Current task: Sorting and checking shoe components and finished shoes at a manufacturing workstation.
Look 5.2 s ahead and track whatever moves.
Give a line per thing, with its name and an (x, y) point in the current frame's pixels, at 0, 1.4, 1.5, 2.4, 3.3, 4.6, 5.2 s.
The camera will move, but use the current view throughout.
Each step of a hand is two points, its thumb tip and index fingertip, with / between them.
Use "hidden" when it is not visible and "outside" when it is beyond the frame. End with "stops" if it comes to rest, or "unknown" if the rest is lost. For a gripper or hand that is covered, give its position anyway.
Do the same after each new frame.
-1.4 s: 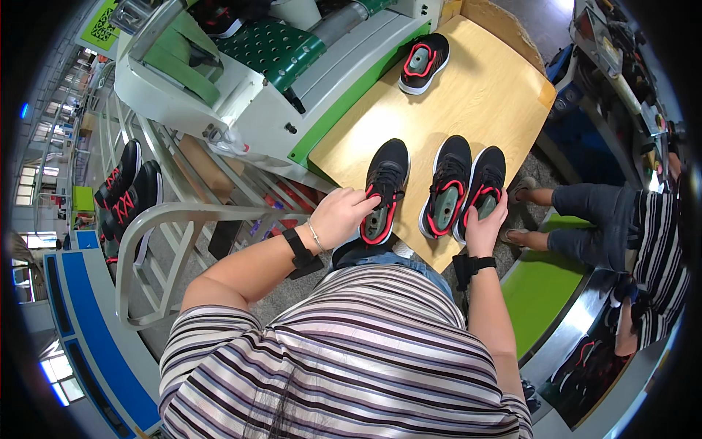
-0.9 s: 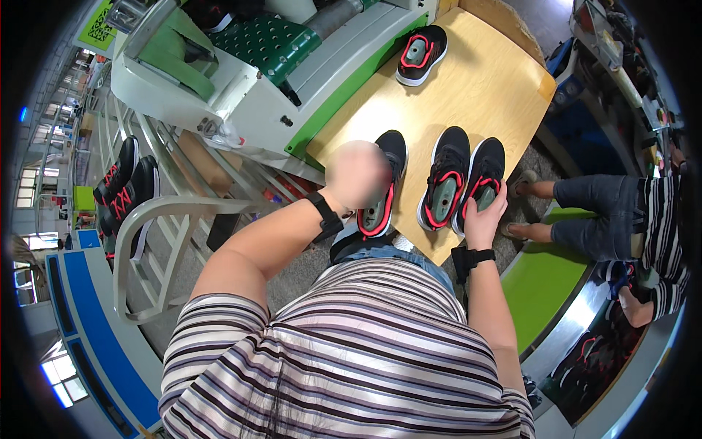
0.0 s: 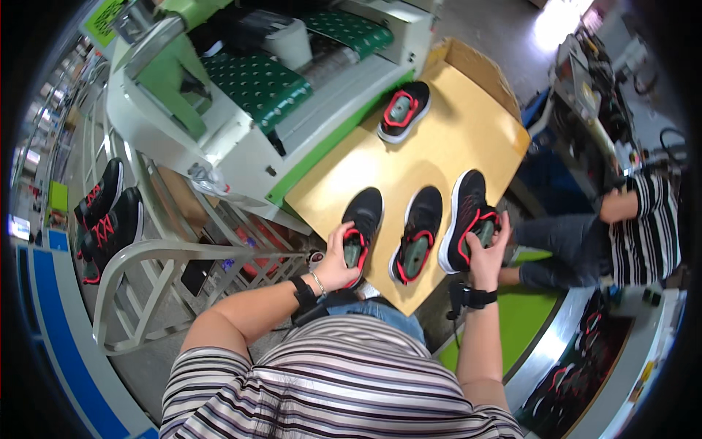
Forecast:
black sneaker with red trim: (360, 233) (262, 43) stops
black sneaker with red trim: (467, 219) (342, 13) (342, 13) (342, 13) (342, 13) (342, 13) hidden
black sneaker with red trim: (417, 235) (429, 226) (428, 226) (456, 231) stops
black sneaker with red trim: (404, 111) (407, 115) (408, 123) (417, 230) stops
black sneaker with red trim: hidden (441, 80) (441, 80) (441, 80) (441, 80) (399, 134) (354, 209)
left hand: (358, 265)/(350, 223) (401, 132)/(390, 108) (397, 138)/(389, 114) (407, 208)/(405, 191) (412, 229)/(420, 225) (385, 139)/(373, 129) (361, 176)/(354, 161)
right hand: (470, 234)/(504, 212) (408, 248)/(437, 220) (408, 248)/(437, 220) (440, 248)/(441, 236) (448, 249)/(463, 237) (445, 254)/(462, 239) (446, 252)/(468, 237)

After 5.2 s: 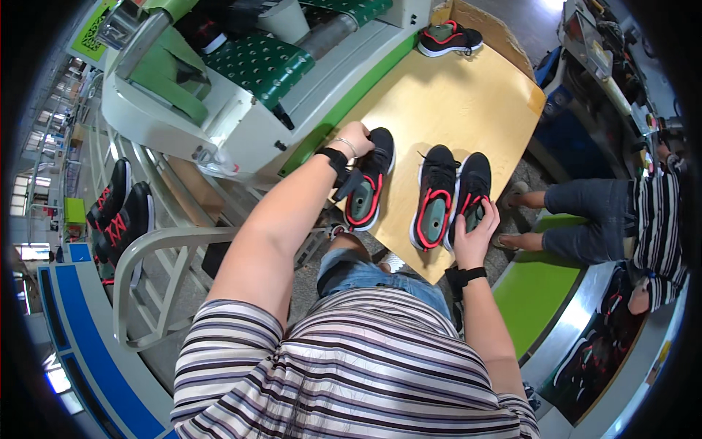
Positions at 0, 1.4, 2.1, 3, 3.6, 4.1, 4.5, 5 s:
black sneaker with red trim: (434, 198) (434, 198) (436, 196) outside stops
black sneaker with red trim: (370, 179) (374, 175) (373, 170) (252, 32) stops
black sneaker with red trim: hidden hidden (419, 99) (419, 99) (412, 117) (425, 207) stops
left hand: (373, 145)/(366, 131) (371, 177)/(366, 169) (385, 202)/(357, 163) (328, 30)/(274, 4) (416, 130)/(428, 115) (403, 213)/(420, 182) (410, 211)/(409, 209) (426, 221)/(435, 216)
right hand: (466, 217)/(487, 201) (443, 202)/(447, 199) (420, 227)/(459, 200) (392, 19)/outside (459, 224)/(493, 206) stops

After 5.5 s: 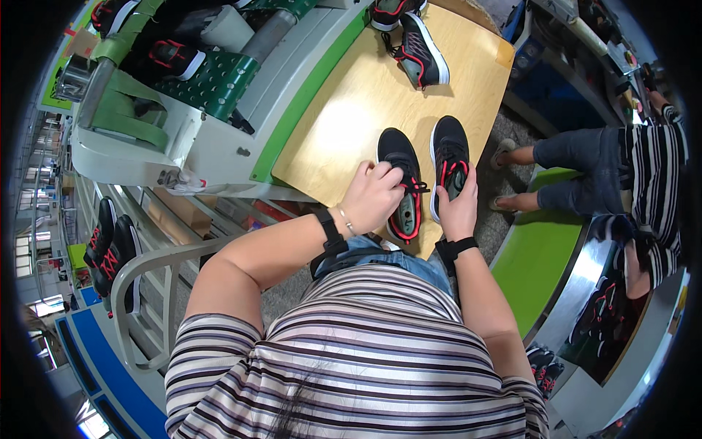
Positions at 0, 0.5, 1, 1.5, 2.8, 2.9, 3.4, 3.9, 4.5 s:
black sneaker with red trim: (450, 165) (450, 165) (448, 165) (448, 163) (450, 165) (450, 165) (448, 164) (385, 12) outside
black sneaker with red trim: (422, 50) (422, 50) (416, 54) (367, 110) (339, 167) (339, 166) (341, 161) (224, 87) (198, 69)
black sneaker with red trim: hidden hidden hidden hidden hidden (376, 61) (376, 61) (376, 61) (404, 56)
left hand: (395, 199)/(399, 192) (398, 180)/(401, 161) (410, 70)/(413, 79) (349, 142)/(334, 131) (327, 155)/(322, 141) (329, 154)/(312, 141) (353, 186)/(323, 146) (240, 99)/(198, 81) (200, 58)/(159, 67)
right hand: (442, 188)/(472, 163) (441, 189)/(472, 163) (439, 196)/(469, 170) (440, 192)/(470, 167) (445, 187)/(474, 164) (444, 186)/(473, 162) (442, 187)/(471, 162) (405, 30)/outside (372, 85)/(383, 46)

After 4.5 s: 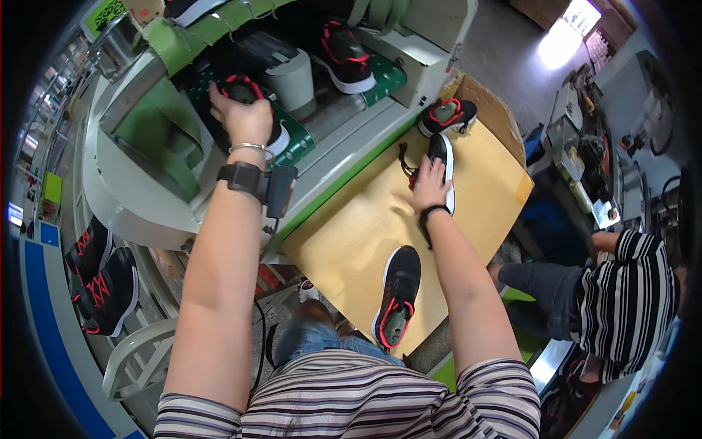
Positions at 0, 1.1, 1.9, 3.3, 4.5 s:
black sneaker with red trim: (448, 116) (448, 116) (454, 118) (376, 251) (377, 240)
black sneaker with red trim: (250, 112) (220, 85) stops
black sneaker with red trim: (439, 170) (430, 306) (426, 309) (430, 298) (445, 297)
left hand: (256, 100)/(210, 83) (346, 298)/(375, 272) (444, 124)/(439, 109) (407, 215)/(407, 211) (376, 248)/(356, 214)
right hand: (401, 191)/(426, 157) (450, 315)/(454, 308) (405, 332)/(430, 326) (410, 326)/(440, 312) (447, 318)/(469, 299)

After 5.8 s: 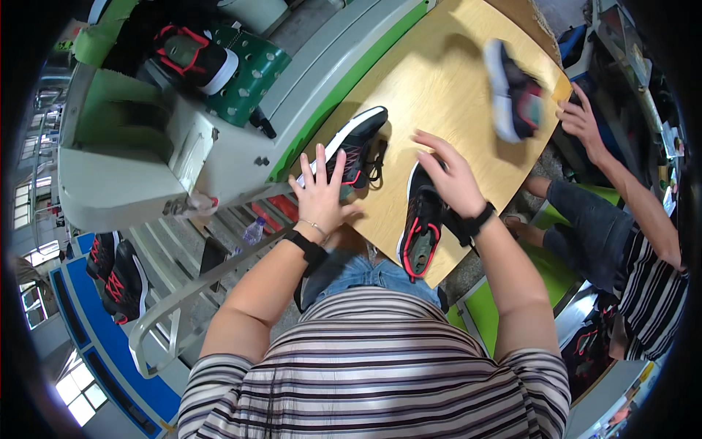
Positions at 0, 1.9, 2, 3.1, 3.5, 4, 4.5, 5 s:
black sneaker with red trim: (422, 219) (436, 223) (438, 225) outside outside outside outside hidden
black sneaker with red trim: (351, 148) (371, 189) (373, 191) (163, 81) stops
black sneaker with red trim: (513, 90) (513, 90) (513, 90) (513, 90) (410, 90) (376, 174) (370, 193) (367, 190)
black sneaker with red trim: hidden hidden hidden hidden (519, 120) (519, 120) (519, 120) (498, 94)
left hand: (357, 204)/(343, 152) (374, 179)/(353, 157) (373, 189)/(355, 161) (359, 74)/(339, 26) (401, 116)/(382, 82) (380, 200)/(381, 207) (356, 212)/(355, 207) (370, 197)/(356, 185)
right hand: (418, 158)/(416, 141) (442, 254)/(465, 218) (441, 257)/(467, 220) (414, 106)/(418, 79) (459, 281)/(459, 273) (387, 202)/(410, 154) (427, 162)/(445, 138) (477, 73)/(495, 71)

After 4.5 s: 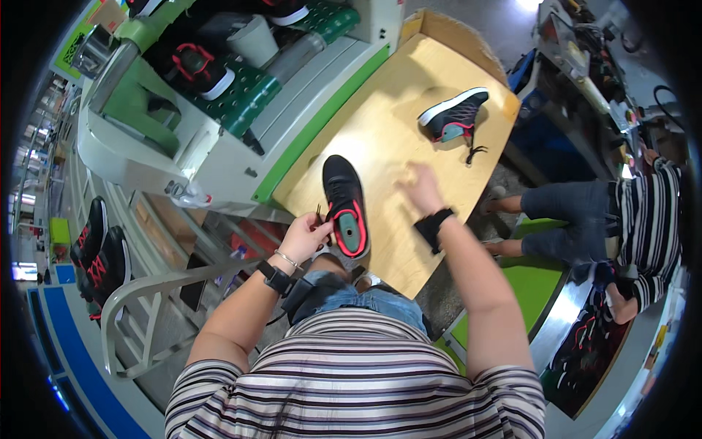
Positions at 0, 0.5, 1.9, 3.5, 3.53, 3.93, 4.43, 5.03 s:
black sneaker with red trim: (346, 206) (343, 203) (392, 204) (386, 216) stops
black sneaker with red trim: (453, 115) (451, 114) (427, 259) (406, 251) (408, 250) (422, 235) (432, 232) (433, 237)
black sneaker with red trim: hidden hidden (376, 140) (376, 140) (376, 140) (375, 129) (333, 204) (332, 212)
left hand: (334, 225)/(333, 223) (346, 211)/(333, 200) (393, 234)/(380, 189) (390, 219)/(371, 184) (390, 205)/(366, 179) (359, 136)/(357, 137) (333, 224)/(320, 202) (333, 205)/(330, 197)
right hand: (395, 182)/(410, 161) (435, 103)/(451, 101) (416, 267)/(431, 254) (420, 261)/(433, 246) (421, 257)/(435, 243) (427, 255)/(447, 226) (435, 245)/(455, 226) (436, 244)/(457, 226)

